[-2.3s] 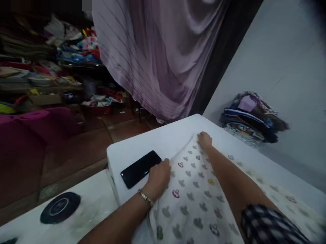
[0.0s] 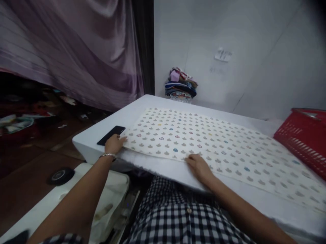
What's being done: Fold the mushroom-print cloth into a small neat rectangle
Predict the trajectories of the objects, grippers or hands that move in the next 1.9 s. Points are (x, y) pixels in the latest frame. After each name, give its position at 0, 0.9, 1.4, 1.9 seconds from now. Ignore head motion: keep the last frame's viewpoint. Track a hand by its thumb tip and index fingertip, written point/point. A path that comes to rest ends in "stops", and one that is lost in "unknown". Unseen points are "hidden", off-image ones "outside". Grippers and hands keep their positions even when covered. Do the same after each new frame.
white mushroom-print cloth: (214, 142) (210, 142) (208, 142) (207, 139)
right hand: (188, 161)/(185, 163) (195, 163)/(190, 160) (195, 165)/(190, 162) (198, 141)/(197, 137)

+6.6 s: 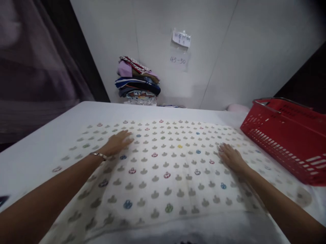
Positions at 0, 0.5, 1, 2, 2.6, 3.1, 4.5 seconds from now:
white mushroom-print cloth: (176, 159) (180, 172) (180, 176) (178, 170) (180, 168) (180, 169) (176, 169)
left hand: (131, 141)/(131, 136) (124, 240)/(131, 218) (122, 233)/(131, 218) (100, 217)/(117, 202) (98, 216)/(116, 201) (90, 224)/(110, 205) (90, 235)/(104, 225)
right hand: (221, 153)/(219, 147) (205, 222)/(198, 211) (202, 221)/(194, 213) (218, 209)/(208, 200) (223, 201)/(212, 193) (224, 200)/(214, 192) (235, 208)/(223, 197)

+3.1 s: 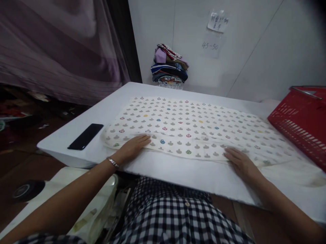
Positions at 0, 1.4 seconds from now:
left hand: (142, 145)/(151, 141) (143, 148)/(148, 148)
right hand: (231, 161)/(223, 155) (239, 166)/(231, 158)

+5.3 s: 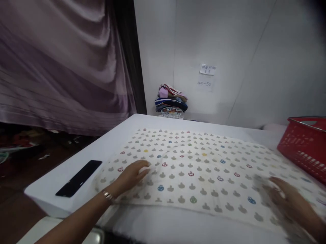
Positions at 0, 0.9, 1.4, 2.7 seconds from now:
white mushroom-print cloth: (201, 166) (198, 165) (199, 166) (200, 153)
left hand: (149, 171)/(150, 167) (171, 136)/(168, 132) (172, 135)/(169, 131) (192, 185)/(201, 178)

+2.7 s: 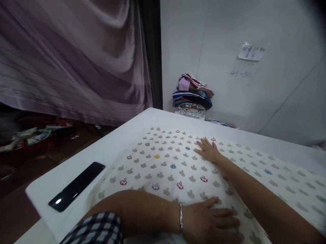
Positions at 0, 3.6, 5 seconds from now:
white mushroom-print cloth: (237, 184) (220, 186) (252, 205)

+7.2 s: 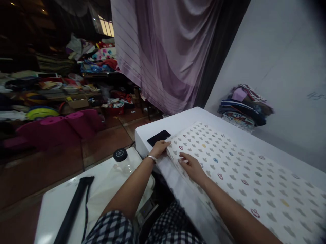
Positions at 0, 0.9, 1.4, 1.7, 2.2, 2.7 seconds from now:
white mushroom-print cloth: (265, 203) (245, 186) (244, 185) (244, 184) (256, 184) (260, 176)
left hand: (173, 142)/(169, 145) (169, 140)/(169, 145) (168, 143)/(166, 146) (168, 141)/(166, 145) (167, 143)/(164, 146) (163, 145)/(163, 147)
right hand: (179, 160)/(178, 154) (172, 148)/(170, 145) (172, 146)/(174, 144) (169, 148)/(167, 147) (177, 144)/(174, 141) (188, 135)/(191, 130)

